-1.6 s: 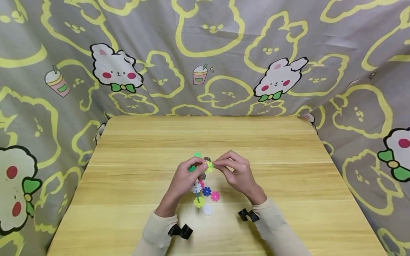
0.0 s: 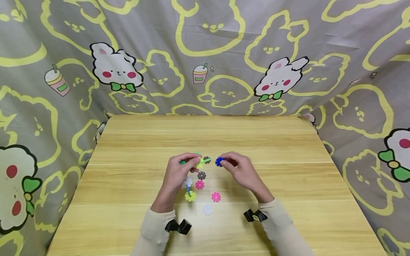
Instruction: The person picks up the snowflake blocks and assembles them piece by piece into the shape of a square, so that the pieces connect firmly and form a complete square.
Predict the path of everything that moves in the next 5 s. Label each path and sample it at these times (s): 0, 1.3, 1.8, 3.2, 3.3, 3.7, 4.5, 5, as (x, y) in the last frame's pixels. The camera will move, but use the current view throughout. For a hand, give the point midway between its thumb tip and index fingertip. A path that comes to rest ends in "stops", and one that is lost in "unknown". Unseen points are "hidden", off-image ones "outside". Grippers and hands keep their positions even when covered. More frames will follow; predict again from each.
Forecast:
dark blue snowflake block: (219, 162) (218, 161) (217, 162) (209, 155) (209, 157) (210, 156) (213, 159) (215, 161)
pink snowflake block: (216, 197) (216, 197) (216, 197) (216, 195) (215, 196) (217, 193) (225, 157) (223, 159)
right hand: (219, 163) (217, 158) (217, 160) (215, 197) (216, 197) (217, 196) (224, 159) (223, 161)

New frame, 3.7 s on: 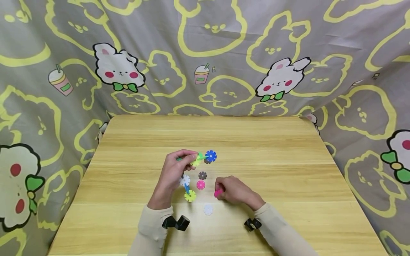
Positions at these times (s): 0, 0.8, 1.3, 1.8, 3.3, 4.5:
multicolored snowflake block assembly: (186, 178) (188, 180) (189, 181) (191, 182) (193, 181) (205, 189)
light green snowflake block: (203, 157) (207, 160) (208, 162) stops
dark blue snowflake block: (211, 156) (214, 159) (216, 161) (216, 163) (218, 161) (210, 157)
pink snowflake block: (218, 193) (226, 157) (224, 159) (224, 162) (229, 162) (216, 159)
left hand: (196, 156) (199, 158) (202, 159) (203, 161) (202, 160) (212, 161)
right hand: (218, 196) (226, 159) (224, 162) (223, 164) (227, 159) (217, 160)

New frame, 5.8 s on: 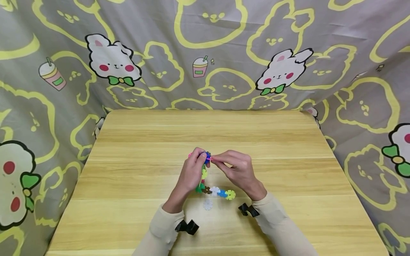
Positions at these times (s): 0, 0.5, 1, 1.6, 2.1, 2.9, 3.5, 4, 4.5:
multicolored snowflake block assembly: (203, 187) (194, 182) (193, 182) (194, 181) (195, 183) (198, 185) (198, 186) (189, 182) (189, 183)
light green snowflake block: (205, 166) (190, 160) (188, 159) (190, 159) (192, 160) hidden hidden hidden hidden
dark blue snowflake block: (208, 157) (192, 151) (190, 149) (192, 150) (195, 150) (199, 153) (199, 154) (188, 151) (188, 151)
pink snowflake block: (210, 159) (197, 150) (196, 149) (197, 149) (200, 150) (204, 155) (203, 157) (194, 152) (194, 152)
white snowflake block: (208, 204) (208, 204) (206, 204) (213, 196) (225, 148) (212, 155) (210, 156) (201, 150) (202, 151)
left hand: (207, 156) (191, 149) (189, 147) (191, 146) (194, 147) (200, 151) (199, 153) (188, 149) (187, 149)
right hand: (213, 162) (216, 176) (208, 206) (212, 198) (223, 147) (210, 154) (208, 156) (214, 148) (200, 173)

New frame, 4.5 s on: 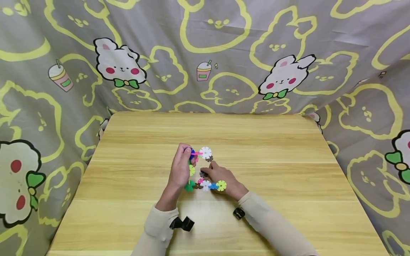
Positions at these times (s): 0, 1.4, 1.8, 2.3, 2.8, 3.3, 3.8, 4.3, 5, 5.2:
white snowflake block: (206, 152) (208, 153) (209, 155) (212, 156) (211, 159) (205, 153) (201, 151) (203, 152) (206, 152) (207, 152)
brown snowflake block: (204, 174) (221, 152) (218, 155) (220, 156) (218, 159) (214, 152) (211, 151) (212, 151) (215, 152) (216, 152)
brown snowflake block: (209, 159) (209, 159) (209, 159) (209, 159) (209, 159) (209, 159) (209, 158) (210, 163) (220, 157) (226, 150)
left hand: (191, 151) (193, 151) (195, 152) (200, 154) (200, 155) (191, 151) (188, 150) (189, 150) (192, 151) (193, 151)
right hand: (202, 175) (221, 153) (218, 157) (219, 159) (217, 163) (222, 150) (209, 160) (210, 165) (219, 159) (224, 151)

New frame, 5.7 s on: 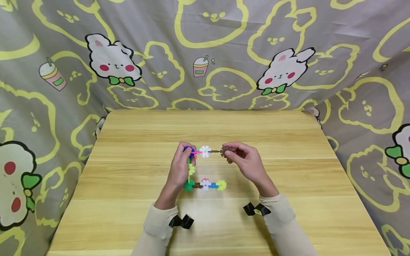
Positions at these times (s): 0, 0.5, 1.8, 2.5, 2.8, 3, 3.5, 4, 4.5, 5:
multicolored snowflake block assembly: (192, 184) (195, 190) (194, 188) (195, 190) (202, 178) (203, 181) (206, 175) (208, 172) (211, 174) (214, 174)
light green snowflake block: (190, 162) hidden hidden hidden hidden hidden (192, 174) (194, 172) (198, 174) (201, 175)
dark blue snowflake block: (190, 151) (190, 157) (187, 158) (190, 161) (188, 163) (187, 166) (185, 172) (186, 171) (189, 173) (192, 174)
pink snowflake block: (197, 152) hidden hidden hidden hidden hidden (186, 167) (184, 165) (187, 167) (191, 168)
white snowflake block: (206, 151) (208, 156) (205, 159) (208, 161) (205, 160) (199, 165) (188, 160) (184, 157) (187, 159) (191, 160)
brown snowflake block: (215, 151) (217, 156) (213, 158) (215, 159) (213, 159) (207, 158) (187, 152) (182, 149) (185, 151) (189, 152)
brown snowflake block: (225, 151) (226, 154) (220, 158) (222, 157) (219, 156) (213, 156) (186, 145) (180, 141) (183, 143) (187, 144)
pink snowflake block: (206, 180) (206, 180) (206, 180) (206, 180) (206, 180) (206, 180) (206, 180) (204, 184) (207, 183) (243, 136)
left hand: (192, 149) (204, 156) (203, 156) (207, 159) (207, 156) (214, 158) (187, 147) (179, 143) (182, 144) (186, 144)
right hand: (225, 150) (224, 152) (218, 156) (220, 154) (218, 154) (214, 155) (233, 140) (208, 181) (206, 184) (241, 137)

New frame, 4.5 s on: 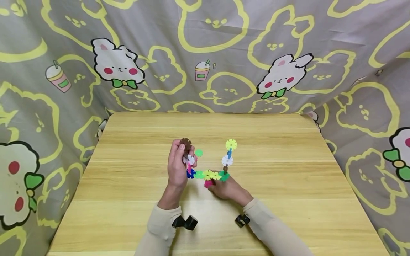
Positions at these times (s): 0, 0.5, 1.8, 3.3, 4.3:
multicolored snowflake block assembly: (213, 174) (215, 175) (218, 182) (208, 173) (209, 173)
light green snowflake block: (200, 174) (203, 175) (209, 181) (197, 176) (198, 176)
dark blue snowflake block: (191, 174) (194, 175) (201, 181) (188, 177) (190, 178)
pink snowflake block: (190, 168) (193, 168) (200, 173) (186, 170) (187, 170)
white snowflake block: (190, 160) (193, 161) (202, 166) (185, 161) (187, 162)
brown snowflake block: (187, 152) (191, 153) (202, 158) (183, 153) (184, 153)
brown snowflake block: (185, 144) (190, 145) (200, 149) (181, 145) (183, 145)
pink snowflake block: (209, 183) (244, 137) (209, 150) (190, 146) (191, 145)
left hand: (184, 145) (189, 145) (200, 149) (179, 145) (182, 145)
right hand: (207, 185) (242, 139) (209, 151) (197, 156) (203, 160)

